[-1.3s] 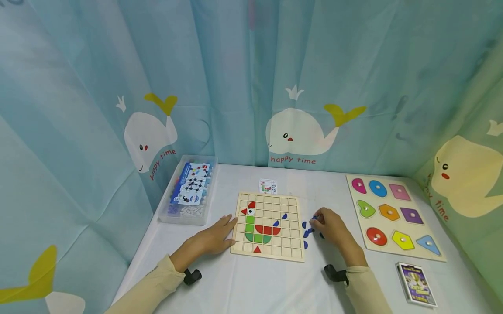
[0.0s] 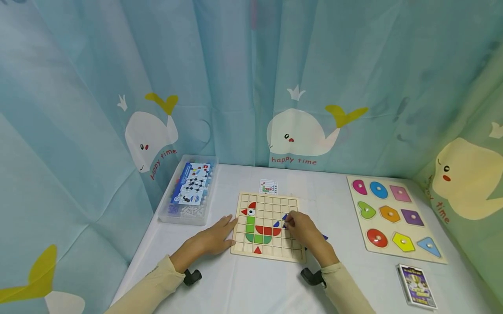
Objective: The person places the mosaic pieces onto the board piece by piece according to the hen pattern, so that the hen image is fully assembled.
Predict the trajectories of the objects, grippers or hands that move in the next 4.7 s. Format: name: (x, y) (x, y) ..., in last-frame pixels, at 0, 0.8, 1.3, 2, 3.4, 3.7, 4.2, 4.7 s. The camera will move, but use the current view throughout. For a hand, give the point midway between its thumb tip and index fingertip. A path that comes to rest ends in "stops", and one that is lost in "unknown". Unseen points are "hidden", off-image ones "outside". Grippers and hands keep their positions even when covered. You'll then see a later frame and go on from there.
blue semicircle mosaic piece: (325, 236) (323, 236) (324, 232) (325, 227) (288, 232) stops
right hand: (295, 225) (329, 231) (333, 233) (334, 230) (296, 236) (296, 235) (307, 229) (321, 229)

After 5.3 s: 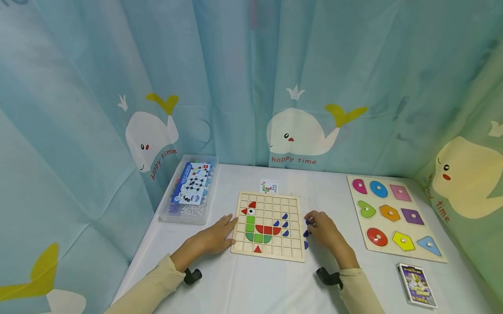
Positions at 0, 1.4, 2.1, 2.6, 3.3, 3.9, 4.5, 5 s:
blue semicircle mosaic piece: (309, 222) (297, 215) stops
blue semicircle mosaic piece: hidden hidden hidden hidden (313, 229) (315, 226) (310, 220) (295, 224)
right hand: (317, 223) (309, 217) (304, 219) (311, 219) (325, 233) (326, 230) (321, 224) (304, 226)

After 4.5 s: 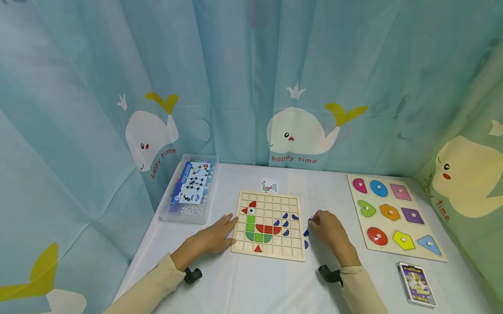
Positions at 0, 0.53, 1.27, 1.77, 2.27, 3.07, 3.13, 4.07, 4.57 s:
blue semicircle mosaic piece: (310, 219) (295, 223) stops
blue semicircle mosaic piece: (306, 233) hidden hidden hidden (306, 232) (310, 230) (310, 230) (307, 228) (294, 231)
right hand: (321, 223) (305, 226) (306, 228) (313, 224) (315, 232) (320, 233) (321, 233) (318, 232) (304, 234)

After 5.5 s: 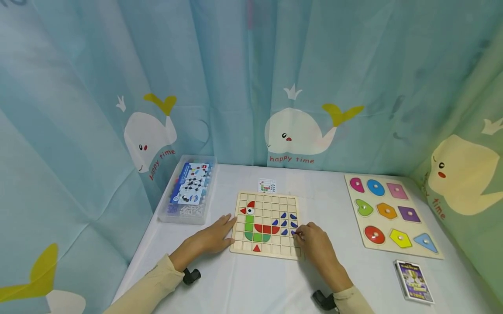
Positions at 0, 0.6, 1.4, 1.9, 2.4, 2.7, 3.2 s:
blue semicircle mosaic piece: (305, 243) (305, 243) (310, 246) (311, 242) (309, 241) (304, 237) (294, 242)
right hand: (305, 236) (315, 238) (321, 248) (322, 246) (321, 245) (315, 241) (304, 245)

